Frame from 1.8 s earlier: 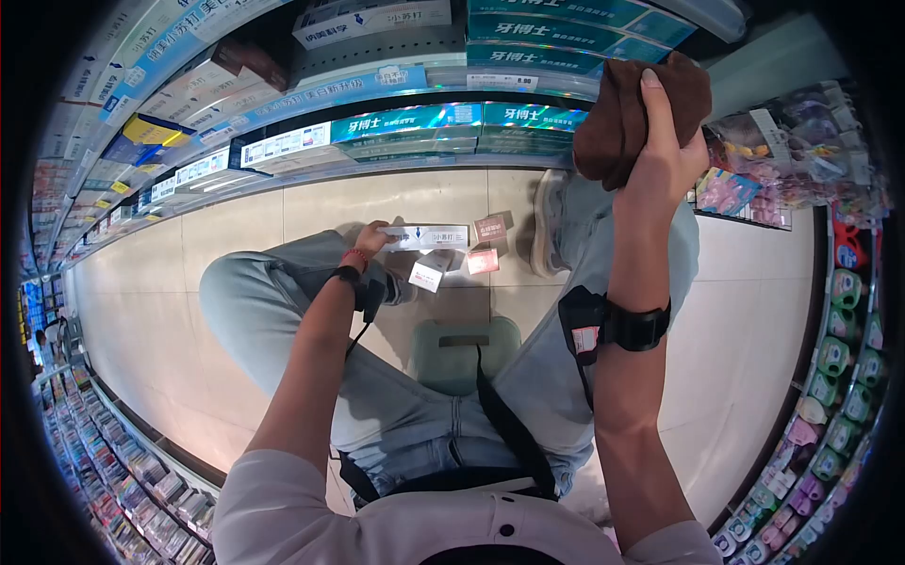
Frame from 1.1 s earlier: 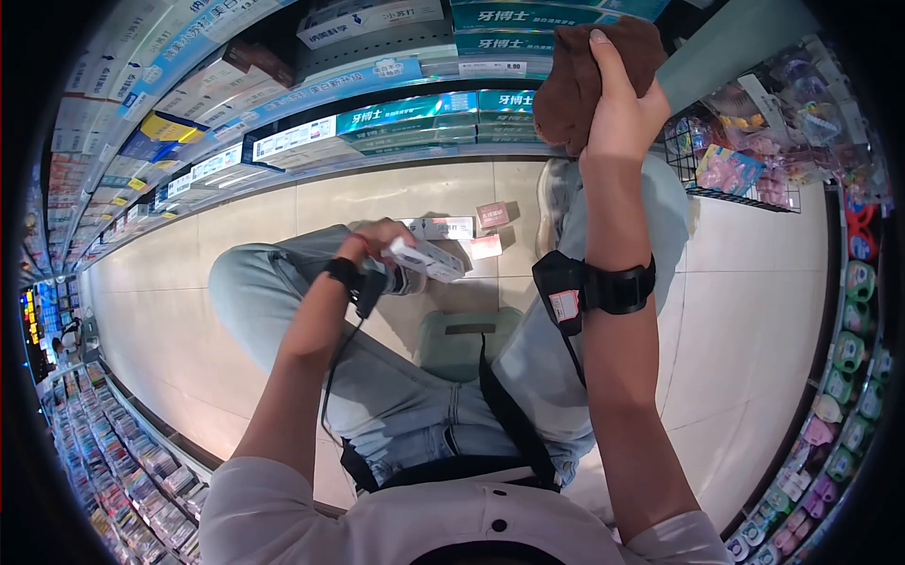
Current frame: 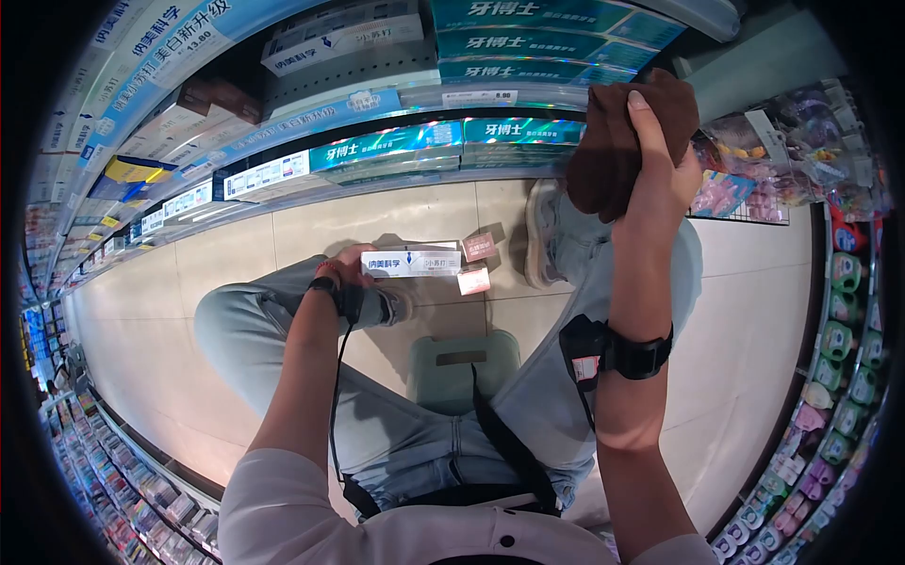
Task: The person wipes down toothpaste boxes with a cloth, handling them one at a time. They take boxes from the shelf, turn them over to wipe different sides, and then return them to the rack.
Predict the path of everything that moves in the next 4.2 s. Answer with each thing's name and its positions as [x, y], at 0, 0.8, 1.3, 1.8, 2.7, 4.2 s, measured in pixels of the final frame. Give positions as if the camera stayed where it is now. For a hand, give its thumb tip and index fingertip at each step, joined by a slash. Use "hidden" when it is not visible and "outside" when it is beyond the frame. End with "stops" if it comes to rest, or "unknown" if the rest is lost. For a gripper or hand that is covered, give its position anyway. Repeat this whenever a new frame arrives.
brown cloth: [622, 141] [597, 139] [585, 134] [585, 137] [587, 145] [582, 147]
white toothpaste box: [478, 247] [478, 247] [478, 247] [482, 244] [396, 255] [414, 275]
left hand: [375, 248]/[384, 261] [368, 245]/[377, 257] [407, 220]/[377, 211] [491, 253]/[492, 226] [351, 247]/[354, 239] [433, 249]/[429, 237]
right hand: [635, 101]/[646, 88] [610, 93]/[612, 84] [593, 93]/[600, 78] [599, 96]/[593, 92] stops

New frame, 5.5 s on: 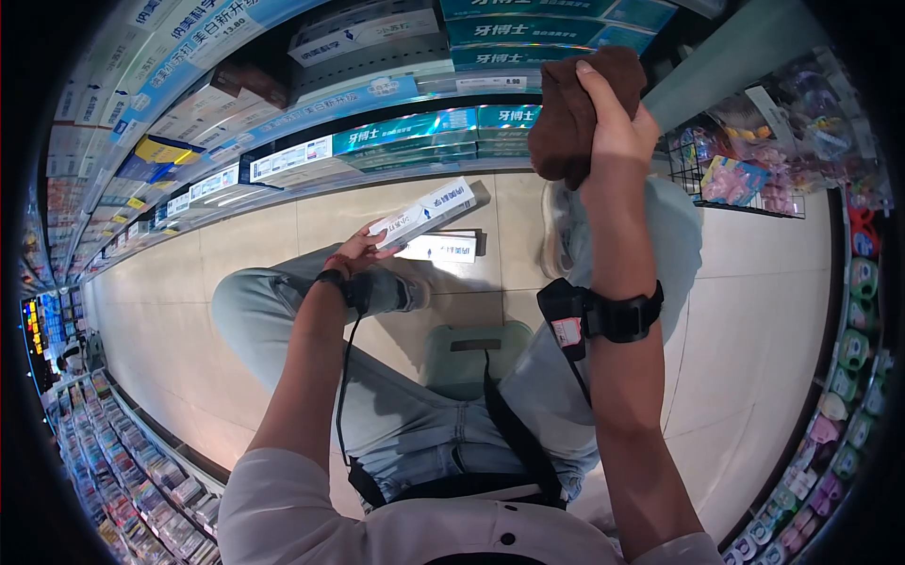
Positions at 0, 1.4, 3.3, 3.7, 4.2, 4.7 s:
brown cloth: [577, 113] [569, 115] [326, 144] [329, 130] [451, 46] [398, 66]
white toothpaste box: [427, 215] [428, 243] [400, 248] stops
white toothpaste box: [362, 32] [362, 32] [359, 36] [372, 36] [379, 126] [385, 211]
left hand: [383, 231]/[386, 220] [421, 263]/[427, 226] [346, 55]/[341, 37] [352, 52]/[343, 20] [370, 179]/[341, 152] [376, 197]/[401, 172]
right hand: [583, 71]/[590, 65] [575, 71]/[582, 65] [323, 119]/[303, 104] [342, 55]/[284, 75] [463, 15]/outside [384, 100]/[399, 79]

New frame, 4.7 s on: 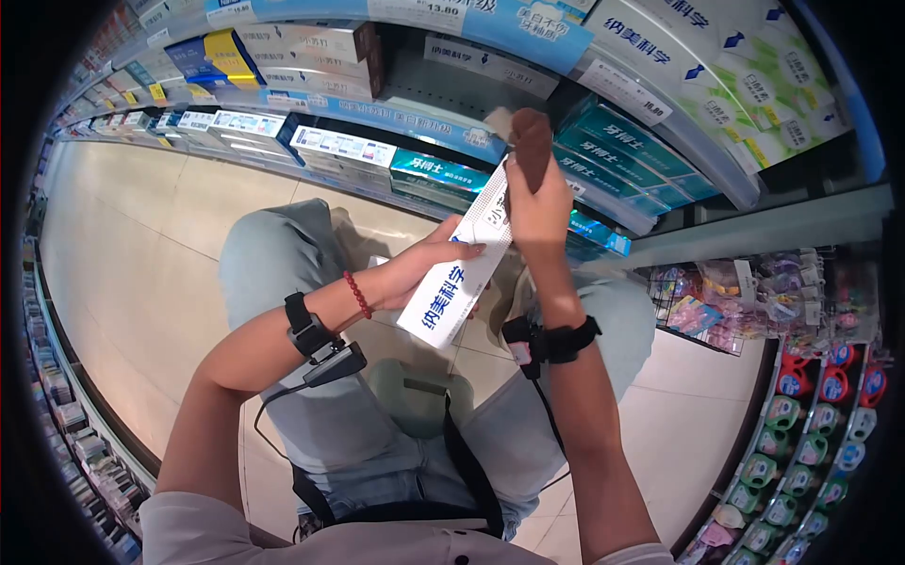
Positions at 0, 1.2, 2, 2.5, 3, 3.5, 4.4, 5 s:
brown cloth: [530, 144] [505, 188] [435, 255] [445, 253] [456, 272] [451, 274] [510, 234] [533, 215]
white toothpaste box: [467, 257] [450, 259] [404, 175] [418, 174] [432, 195] [416, 214] [442, 298] [454, 257]
left hand: [474, 245]/[483, 227] [455, 213]/[485, 243] [368, 150]/[429, 162] [389, 140]/[431, 150] [383, 147]/[446, 157] [390, 153]/[436, 197] [453, 224]/[481, 273] [428, 270]/[450, 235]
right hand: [507, 165]/[521, 153] [526, 159]/[508, 152] [410, 259]/[420, 238] [428, 259]/[440, 247] [489, 229]/[439, 226] [481, 234]/[432, 229] [499, 202]/[506, 202] [521, 196]/[538, 201]

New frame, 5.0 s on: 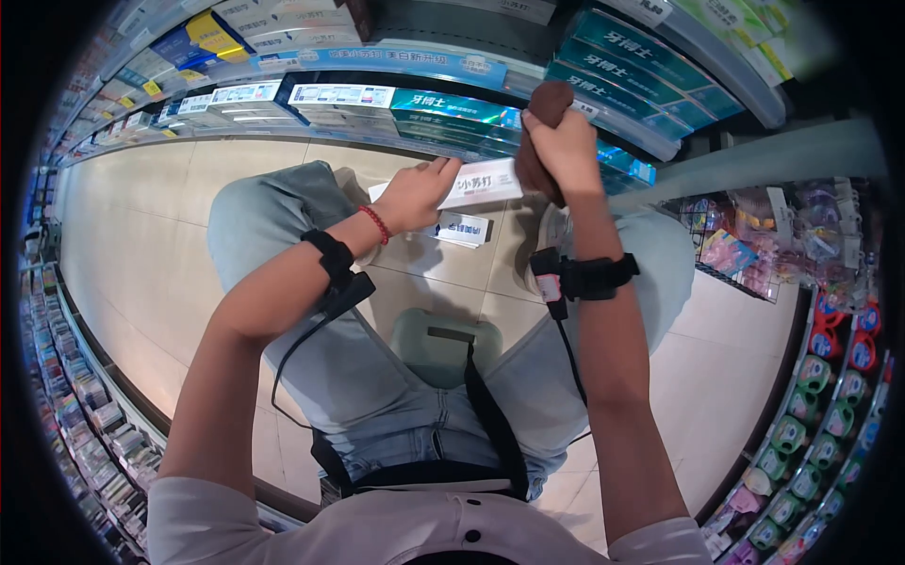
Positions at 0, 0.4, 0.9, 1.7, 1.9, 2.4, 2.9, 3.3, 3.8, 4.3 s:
brown cloth: [542, 134] [578, 141] [573, 138] [540, 123] [521, 119] [621, 94] [646, 97] [627, 83] [491, 84] [570, 100]
white toothpaste box: [460, 185] [444, 215] stops
white toothpaste box: [495, 7] [495, 7] [495, 7] [495, 7] [495, 7] [473, 0] outside [449, 90] [474, 176] [473, 157]
left hand: [437, 205]/[457, 167] [422, 225]/[441, 207] [431, 232]/[447, 212] [490, 64]/[483, 78] [492, 3]/outside [517, 18]/outside [446, 20]/[440, 3] [459, 74]/[450, 74] [469, 129]/[495, 138] [445, 154]/[511, 159]
right hand: [525, 114]/[547, 121] [564, 107]/[577, 114] [559, 102]/[568, 113] [542, 150]/[552, 135] [534, 146]/[540, 126] [654, 80]/[614, 47] [691, 89]/[664, 55] [653, 72]/[621, 41] [485, 92]/[506, 77] [583, 61]/[544, 54]

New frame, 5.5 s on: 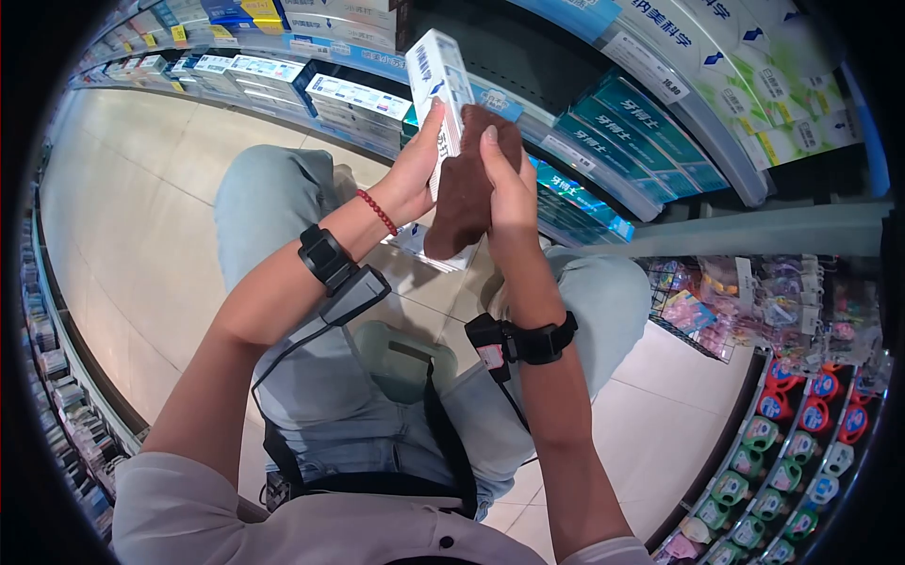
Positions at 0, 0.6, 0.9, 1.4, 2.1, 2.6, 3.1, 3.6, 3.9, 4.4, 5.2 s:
brown cloth: [468, 181] [590, 178] [572, 183] [563, 193] [440, 181] [633, 197] [654, 216] [644, 209] [638, 206] [646, 215] [613, 208]
white toothpaste box: [441, 113] [499, 220] [482, 213] [458, 230] [443, 171] [425, 149] [435, 235] [430, 239] [428, 240] [424, 237] [438, 244]
left hand: [440, 99]/[480, 115] [498, 194]/[521, 225] [477, 191]/[519, 237] [472, 238]/[495, 217] [424, 123]/[475, 152] [431, 138]/[445, 138] [435, 257]/[447, 224] [425, 260]/[440, 227] [424, 260]/[443, 224] [436, 258]/[447, 216] [520, 58]/[521, 44]
right hand: [489, 130]/[478, 117] [632, 132]/[597, 117] [599, 133]/[577, 126] [557, 144]/[537, 144] [425, 191]/[430, 146] [656, 172]/[669, 161] [702, 199]/[708, 193] [690, 192]/[696, 186] [682, 189]/[687, 182] [683, 193]/[682, 184] [647, 175]/[642, 166]

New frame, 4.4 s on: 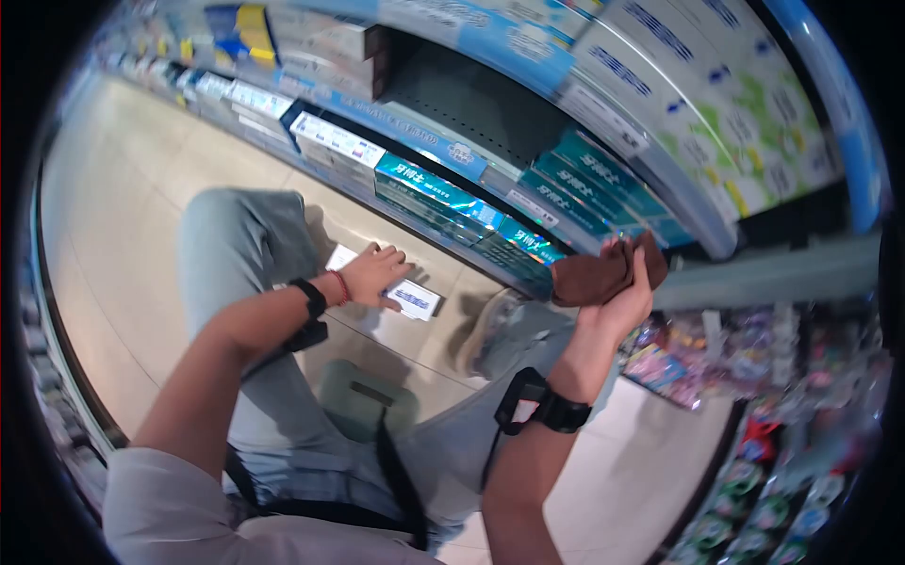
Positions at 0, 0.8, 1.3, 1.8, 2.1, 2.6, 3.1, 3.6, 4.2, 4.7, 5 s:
brown cloth: [601, 273] [567, 265] [556, 251] [585, 253] [577, 248] [563, 238] [580, 226] [368, 204] [480, 208] [525, 219] [454, 174]
white toothpaste box: hidden hidden hidden hidden hidden hidden [492, 115] [381, 184] [400, 301] [429, 273] [415, 252]
left hand: [397, 305]/[410, 265] [487, 111]/[491, 96] [483, 65]/[478, 50] [478, 50]/[472, 35] [477, 49]/[472, 33] [485, 57]/[480, 37] [507, 132]/[474, 98] [358, 140]/[421, 162] [426, 201]/[472, 259] [445, 285]/[465, 236] [421, 194]/[451, 222]
right hand: [641, 250]/[642, 240] [603, 233]/[600, 223] [589, 227]/[581, 216] [603, 243]/[599, 232] [594, 239]/[589, 230] [586, 220]/[584, 209] [633, 220]/[617, 190] [347, 228]/[371, 164] [462, 192]/[466, 174] [536, 173]/[523, 167] [440, 170]/[465, 154]

